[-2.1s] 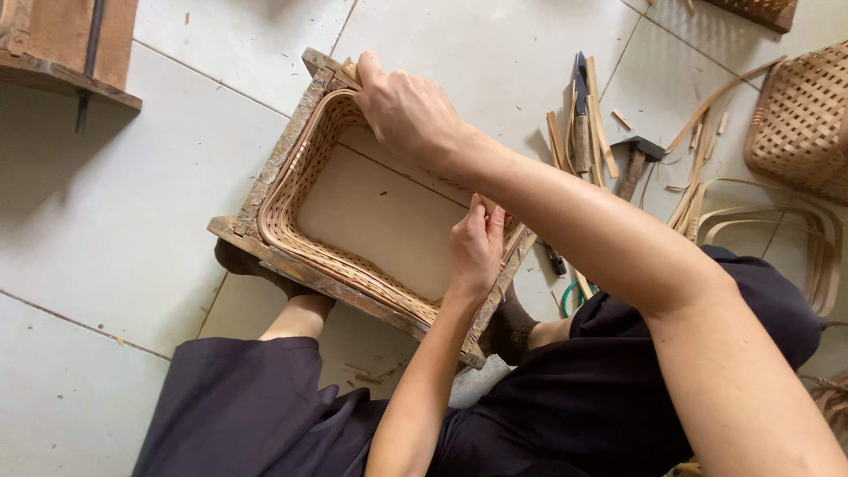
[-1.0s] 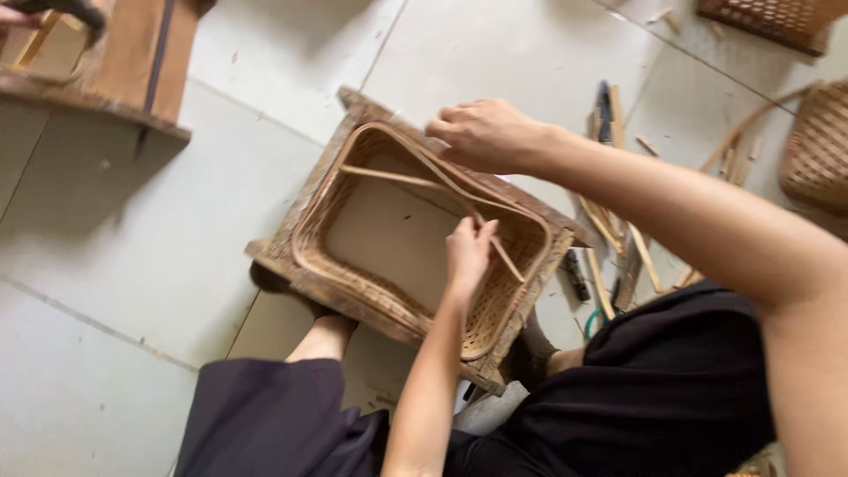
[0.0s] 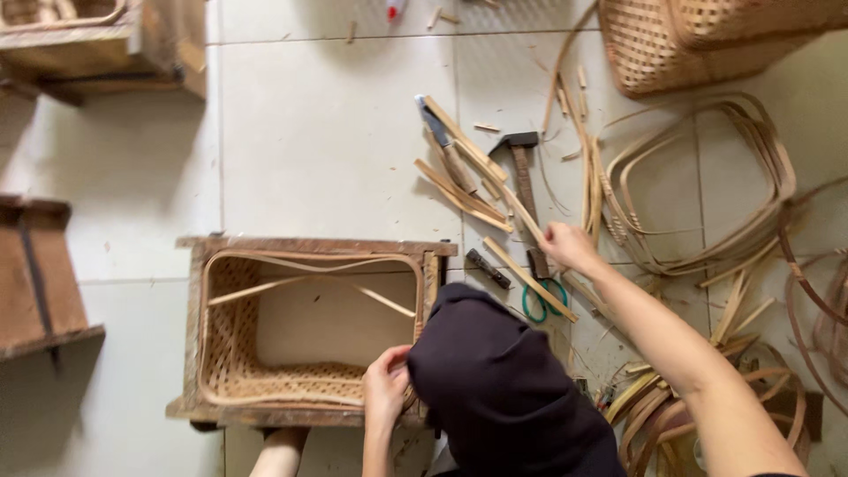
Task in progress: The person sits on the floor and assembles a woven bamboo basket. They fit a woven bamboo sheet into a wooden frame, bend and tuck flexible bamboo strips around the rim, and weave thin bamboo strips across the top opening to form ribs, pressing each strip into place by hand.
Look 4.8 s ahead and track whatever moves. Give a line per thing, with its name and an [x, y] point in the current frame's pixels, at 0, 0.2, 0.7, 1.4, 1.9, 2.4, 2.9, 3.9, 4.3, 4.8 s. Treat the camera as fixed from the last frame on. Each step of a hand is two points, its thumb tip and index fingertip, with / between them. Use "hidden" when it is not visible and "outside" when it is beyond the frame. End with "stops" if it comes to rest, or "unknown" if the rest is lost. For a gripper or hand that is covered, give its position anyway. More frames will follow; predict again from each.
wooden frame holding a woven basket: [313, 331] [313, 331] [313, 331] [313, 331] [313, 331] [313, 331] [313, 331] [273, 254] [278, 263] [299, 302]
long bamboo strip: [533, 228] [534, 183] [181, 172] [194, 350] [223, 334] [247, 342] [259, 313] [218, 274] stops
left hand: [415, 361]/[413, 346] [409, 341]/[397, 324] [332, 318]/[246, 347] [381, 310]/[360, 290] [385, 315]/[362, 297] [370, 309]/[352, 292] [351, 278]/[358, 271] [290, 337]/[275, 313] [309, 329]/[306, 321] [364, 359]/[358, 348]
right hand: [538, 240]/[544, 237] [581, 202]/[585, 201] [286, 156]/[261, 117] [147, 334]/[145, 322] [186, 310]/[206, 296] [226, 308]/[228, 302] [274, 322]/[259, 300] [405, 264]/[392, 254] [401, 297]/[408, 290] [439, 308]/[442, 303]

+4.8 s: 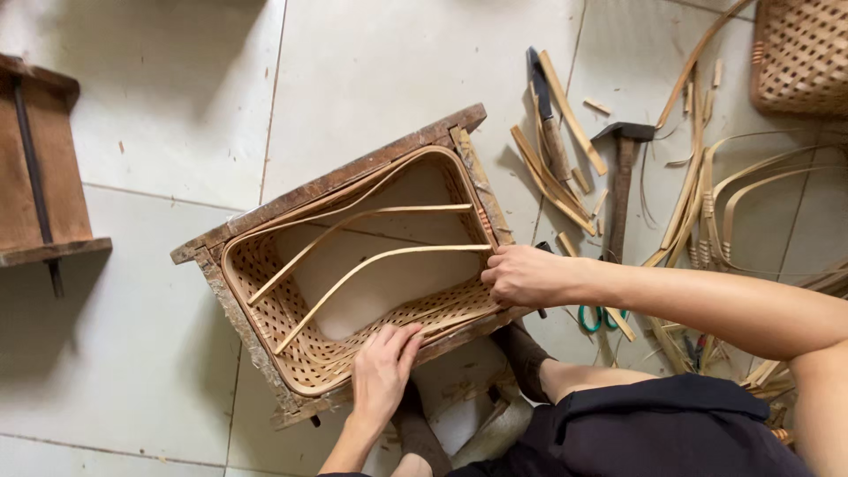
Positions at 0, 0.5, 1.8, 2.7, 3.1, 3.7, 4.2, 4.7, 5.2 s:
short bamboo strip: [549, 183] [549, 183] [466, 243] [456, 243] [456, 247] [435, 242] stops
short bamboo strip: hidden hidden [524, 178] [524, 178] [524, 178] [524, 178] [547, 172] [423, 254] [428, 256]
left hand: [419, 341]/[413, 327] [436, 363]/[420, 325] [458, 351]/[448, 322] [382, 191]/[363, 178] [376, 184]/[363, 183] [393, 240]/[385, 228] [440, 363]/[419, 336] [440, 360]/[422, 343] [396, 267]/[373, 252]
right hand: [505, 301]/[509, 297] [503, 302]/[501, 297] [440, 150]/[430, 160] [408, 171]/[420, 177] [413, 178]/[417, 179] [433, 165]/[430, 159] [516, 113]/[524, 116] [394, 174]/[388, 175] [386, 188]/[391, 187]

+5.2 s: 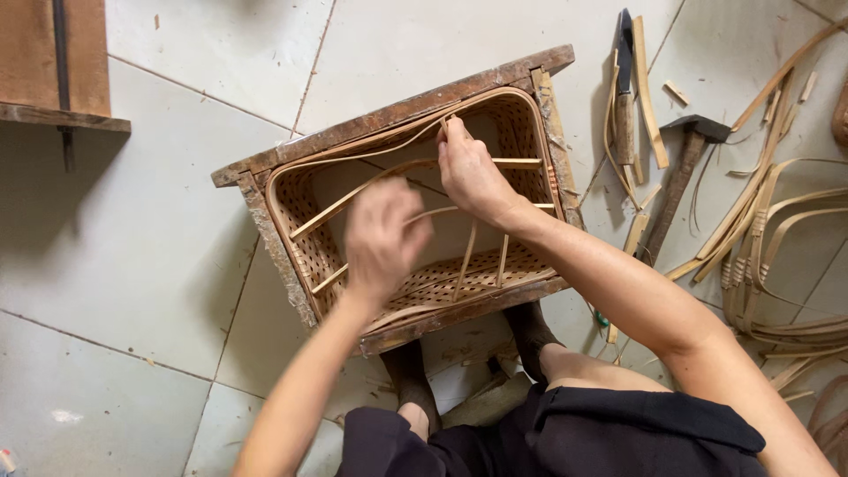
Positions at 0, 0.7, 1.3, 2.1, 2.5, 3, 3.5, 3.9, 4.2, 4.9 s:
short bamboo strip: [608, 146] [608, 146] [608, 146] [608, 146] [608, 146] [620, 164] [750, 141] [497, 207] [475, 215] [453, 223]
left hand: [431, 224]/[412, 202] [402, 142]/[400, 130] [368, 157]/[360, 142] [387, 252]/[376, 230] [411, 340]/[404, 307] [423, 351]/[412, 319] [444, 340]/[431, 312] [454, 333]/[437, 309] [450, 332]/[437, 309] [448, 338]/[437, 312]
right hand: [441, 137]/[445, 137] [436, 151]/[442, 144] [393, 153]/[385, 105] [407, 260]/[395, 232] [440, 334]/[415, 307] [611, 179]/[630, 166] [776, 94]/[771, 95] [458, 117]/[431, 138] [399, 131]/[387, 134] [406, 131]/[406, 155]

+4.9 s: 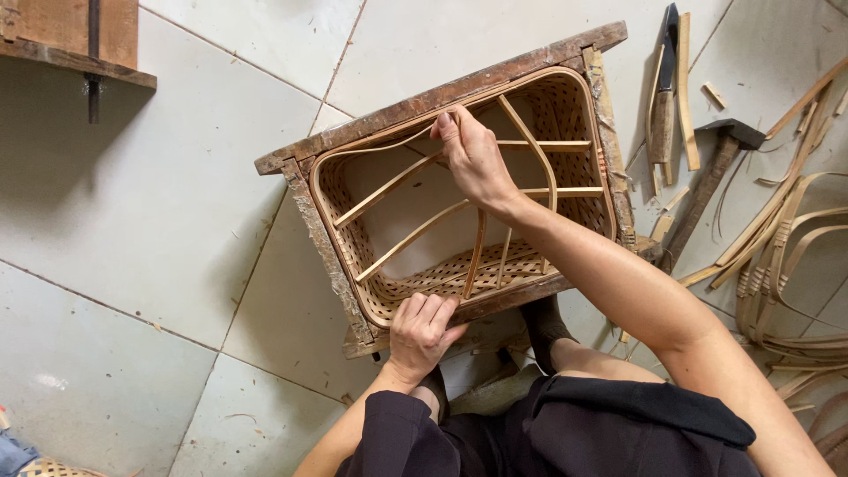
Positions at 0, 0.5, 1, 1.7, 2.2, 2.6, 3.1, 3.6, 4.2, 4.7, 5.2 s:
short bamboo strip: [550, 174] [550, 174] [550, 174] [550, 174] [550, 174] [550, 174] [549, 186] [529, 196] [484, 205] [693, 182] [633, 240]
short bamboo strip: [509, 232] [509, 232] [509, 232] [509, 232] [509, 232] [509, 232] [509, 232] [516, 183] [493, 204] [714, 178] [638, 239]
short bamboo strip: [480, 212] [481, 216] [484, 218] [477, 207] [479, 204] [479, 207] [475, 205] [475, 205] [474, 209] [685, 183] [631, 241]
left hand: [463, 328]/[455, 300] [459, 276]/[431, 247] [405, 142]/[400, 126] [380, 149]/[375, 135] [376, 147]/[372, 139] [372, 141]/[369, 138] [388, 147]/[383, 138] [386, 148]/[380, 140] [384, 149]/[378, 147] [404, 151]/[400, 139] [416, 168]/[418, 146]
right hand: [443, 114]/[438, 139] [433, 129]/[440, 147] [440, 146]/[446, 149] [410, 145]/[403, 100] [407, 130]/[384, 95] [405, 126]/[389, 95] [498, 109]/[517, 110] [489, 137]/[504, 154] [435, 153]/[455, 149] [647, 104]/[643, 91] [603, 208]/[614, 197]

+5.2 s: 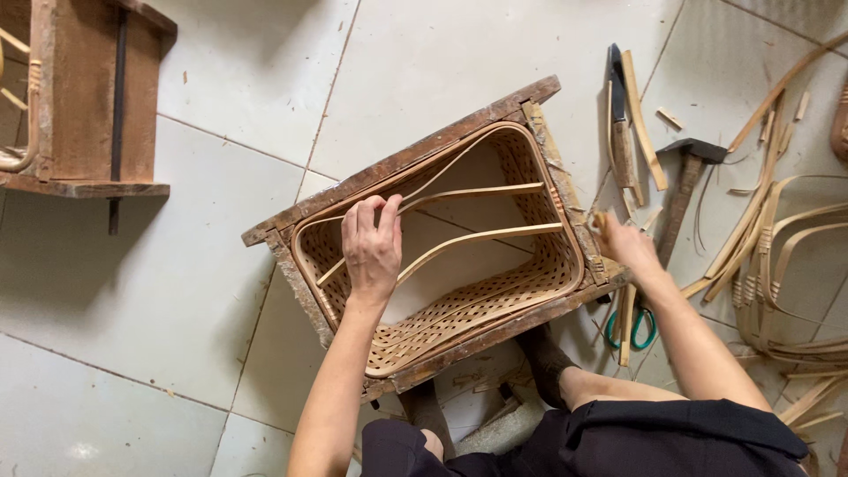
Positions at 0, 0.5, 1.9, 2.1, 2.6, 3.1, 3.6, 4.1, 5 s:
short bamboo strip: [620, 258] [612, 280] [602, 289] stops
short bamboo strip: [620, 258] [617, 280] [612, 289] stops
short bamboo strip: [620, 258] [610, 284] [599, 302] stops
knife with wooden handle: [619, 119] [619, 119] [637, 107] [600, 81] [390, 147] [379, 126] [347, 93] [428, 118] [442, 80]
left hand: [396, 215]/[395, 196] [405, 221]/[400, 197] [301, 237]/[291, 231] [307, 228]/[296, 226] [314, 223]/[301, 211] [312, 215]/[302, 208] [314, 222]/[311, 201] [316, 220]/[311, 201] [310, 230]/[304, 211]
right hand: [588, 229]/[599, 217] [588, 246]/[595, 230] [630, 82]/[638, 74] [590, 51]/[579, 44] [355, 189]/[336, 173] [336, 176]/[343, 165] [324, 181]/[333, 171] [381, 161]/[375, 152] [359, 131]/[381, 117]

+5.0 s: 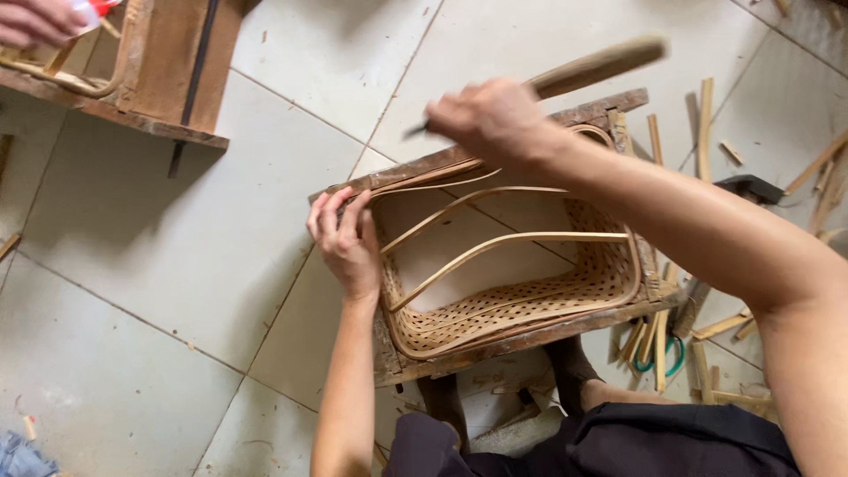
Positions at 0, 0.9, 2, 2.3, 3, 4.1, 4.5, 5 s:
short bamboo strip: [647, 337] [647, 337] [647, 337] [647, 337] [647, 337] [780, 235] [583, 250] [558, 257]
thin bamboo strip: [656, 146] [642, 165] [587, 241] [581, 246] [579, 233] stops
knife with wooden handle: [537, 87] hidden [761, 221] stops
left hand: [364, 213]/[364, 194] [538, 358]/[539, 323] [544, 342]/[534, 314] [505, 180]/[503, 155] [498, 223]/[500, 206] [522, 362]/[507, 334] [517, 350]/[505, 339] [505, 322]/[498, 303]
right hand: [437, 124]/[461, 114] [631, 153]/[633, 146] [556, 167]/[554, 181] [541, 174]/[548, 181] [625, 180]/[628, 184] [770, 155]/[749, 144] [549, 183]/[537, 180] [513, 173]/[514, 177]

